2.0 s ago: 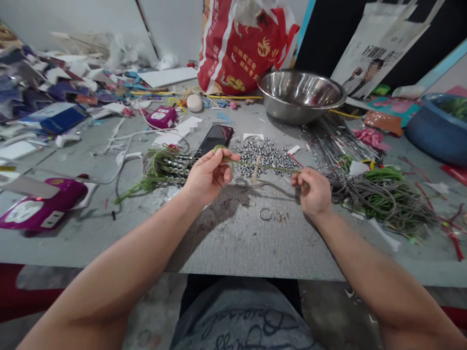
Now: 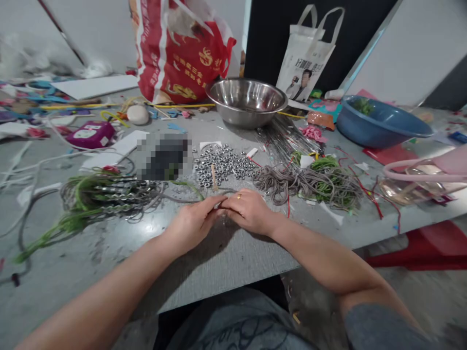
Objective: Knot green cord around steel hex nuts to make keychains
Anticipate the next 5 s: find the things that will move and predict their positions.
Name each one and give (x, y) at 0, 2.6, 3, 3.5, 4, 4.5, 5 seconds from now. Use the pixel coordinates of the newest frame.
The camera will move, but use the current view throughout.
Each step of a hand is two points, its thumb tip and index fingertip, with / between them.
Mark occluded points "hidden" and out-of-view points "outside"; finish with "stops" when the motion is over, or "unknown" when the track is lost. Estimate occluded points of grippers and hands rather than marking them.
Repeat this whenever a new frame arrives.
green cord: (197, 192) (194, 189) (196, 184) (191, 176) (207, 183) stops
scissors with red and yellow handles: hidden (345, 109) (243, 173) (237, 196) (233, 202) stops
left hand: (221, 209)/(228, 201) (214, 203)/(216, 209) (200, 186)/(203, 192) (193, 181)/(195, 186) (206, 192)/(205, 195) (209, 194)/(208, 198) (211, 195)/(208, 200)
right hand: (221, 210)/(219, 211) (340, 103)/(319, 108) (249, 193)/(244, 167) (251, 201)/(238, 188) (248, 207)/(233, 194) (246, 209)/(233, 200) (245, 210)/(235, 203)

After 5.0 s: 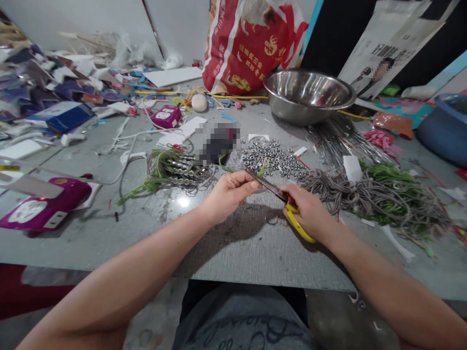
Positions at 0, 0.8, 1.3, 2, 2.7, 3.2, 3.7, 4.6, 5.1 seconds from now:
green cord: (258, 175) (227, 165) (250, 188) (236, 175) (235, 176) (250, 183) (252, 192) (255, 182) (257, 182)
grey cord: (266, 190) (266, 190) (266, 190) (266, 190) (264, 188) (263, 191) (266, 202) (266, 206) (263, 209)
scissors with red and yellow handles: (286, 200) (286, 203) (324, 169) (334, 176) stops
left hand: (262, 185)/(256, 190) (261, 184)/(257, 191) (252, 178)/(253, 184) (246, 191)/(247, 190) (245, 193)/(246, 190) (245, 173)/(262, 160) (208, 141)/(246, 157) (239, 175)/(234, 183) (234, 172)/(244, 163)
right hand: (287, 208)/(278, 198) (287, 209)/(278, 200) (317, 171)/(323, 155) (298, 177)/(291, 172) (273, 193)/(262, 190) (266, 211)/(264, 199) (275, 199)/(276, 202) (282, 186)/(275, 178) (271, 208)/(273, 213)

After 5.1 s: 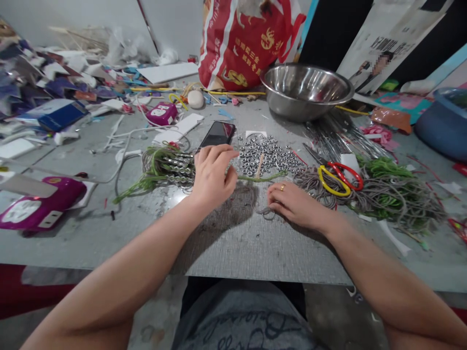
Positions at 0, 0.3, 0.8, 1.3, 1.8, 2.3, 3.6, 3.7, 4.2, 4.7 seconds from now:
grey cord: (261, 206) (265, 197) (269, 194) (260, 184) (256, 181) (250, 185) (242, 188) (243, 188) (235, 188) (254, 179)
left hand: (231, 168)/(241, 159) (266, 199)/(274, 185) (264, 191)/(262, 198) (250, 174)/(248, 184) (222, 145)/(221, 158) (218, 139)/(221, 150) (212, 137)/(220, 142) (210, 136)/(218, 136) (215, 140)/(219, 145) (251, 173)/(253, 183)
right hand: (269, 204)/(271, 209) (270, 197)/(271, 203) (274, 190)/(272, 191) (267, 197)/(265, 203) (269, 192)/(269, 203) (270, 190)/(271, 200) (257, 212)/(265, 226) (259, 209)/(267, 223) (272, 190)/(267, 192) (268, 199)/(270, 203)

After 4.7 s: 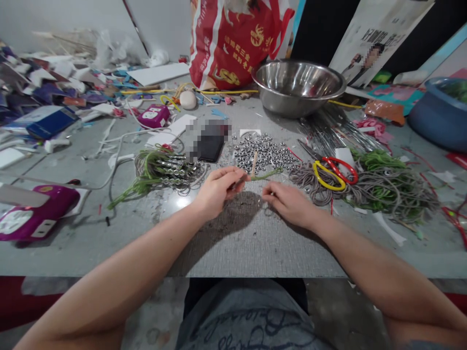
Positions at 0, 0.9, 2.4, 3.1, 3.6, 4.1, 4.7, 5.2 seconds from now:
grey cord: (248, 178) (261, 195) (261, 188) (260, 190) (258, 186) (265, 195) (264, 200) (263, 192)
metal key ring: (265, 207) (264, 190) (264, 186) (260, 188) (256, 180) (258, 191) (259, 189) (261, 185)
left hand: (244, 172)/(247, 182) (259, 196)/(252, 205) (259, 189)/(254, 201) (259, 187)/(253, 200) (255, 181)/(252, 191) (256, 192)/(247, 203) (257, 189)/(250, 199) (261, 194)/(258, 201)
right hand: (264, 197)/(266, 201) (267, 190)/(261, 189) (270, 190)/(263, 180) (262, 194)/(256, 185) (262, 191)/(263, 200) (270, 183)/(265, 176) (270, 183)/(274, 186) (265, 184)/(270, 190)

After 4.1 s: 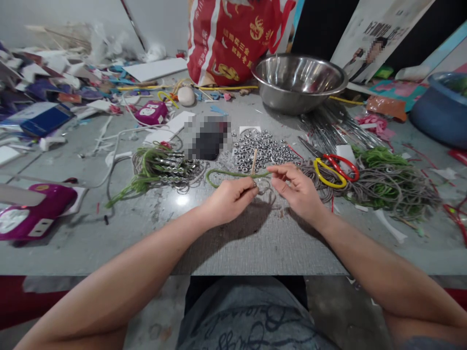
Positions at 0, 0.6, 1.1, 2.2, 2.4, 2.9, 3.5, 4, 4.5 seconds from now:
green cord: (236, 175) (236, 175) (236, 175) (236, 175) (236, 175) (247, 178) (256, 186) (260, 187) (263, 177)
grey cord: (266, 193) (265, 198) (264, 190) (235, 185) (239, 188) (237, 200) (240, 203) (243, 205) (247, 205)
metal key ring: (258, 189) (259, 187) (261, 183) (209, 139) (210, 139) hidden hidden hidden hidden
left hand: (256, 190)/(247, 201) (257, 187)/(250, 197) (261, 192)/(258, 199) (220, 143)/(219, 159) (222, 146)/(219, 159) (238, 158)/(236, 170) (256, 178)/(246, 188) (259, 182)/(250, 192) (253, 176)/(244, 184)
right hand: (271, 180)/(265, 173) (270, 180)/(274, 184) (265, 182)/(270, 188) (261, 188)/(265, 204) (262, 186)/(261, 194) (261, 190)/(255, 190) (274, 178)/(265, 181) (267, 185)/(270, 195) (279, 173)/(271, 177)

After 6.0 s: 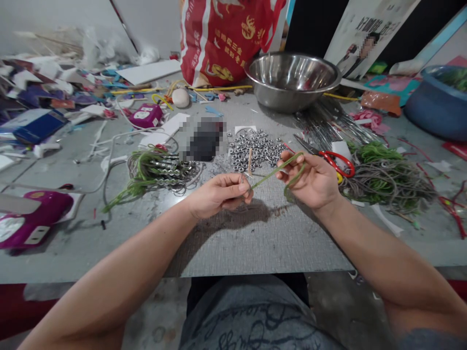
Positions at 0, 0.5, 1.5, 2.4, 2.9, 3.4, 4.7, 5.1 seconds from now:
green cord: (281, 168) (286, 167) (273, 198) (253, 181) (253, 189) (251, 202) (236, 220) (233, 215)
grey cord: (247, 207) (249, 206) (246, 206) (253, 204) (251, 207) (269, 181) (263, 197) (264, 193)
left hand: (252, 188)/(244, 196) (255, 188)/(246, 198) (243, 175)/(241, 187) (259, 191)/(255, 203) (252, 179)/(245, 188) (258, 185)/(252, 194) (261, 197)/(250, 209) (260, 192)/(252, 201)
right hand: (301, 153)/(299, 166) (308, 145)/(305, 164) (275, 173)/(270, 177) (258, 196)/(246, 180) (261, 193)/(250, 182) unknown

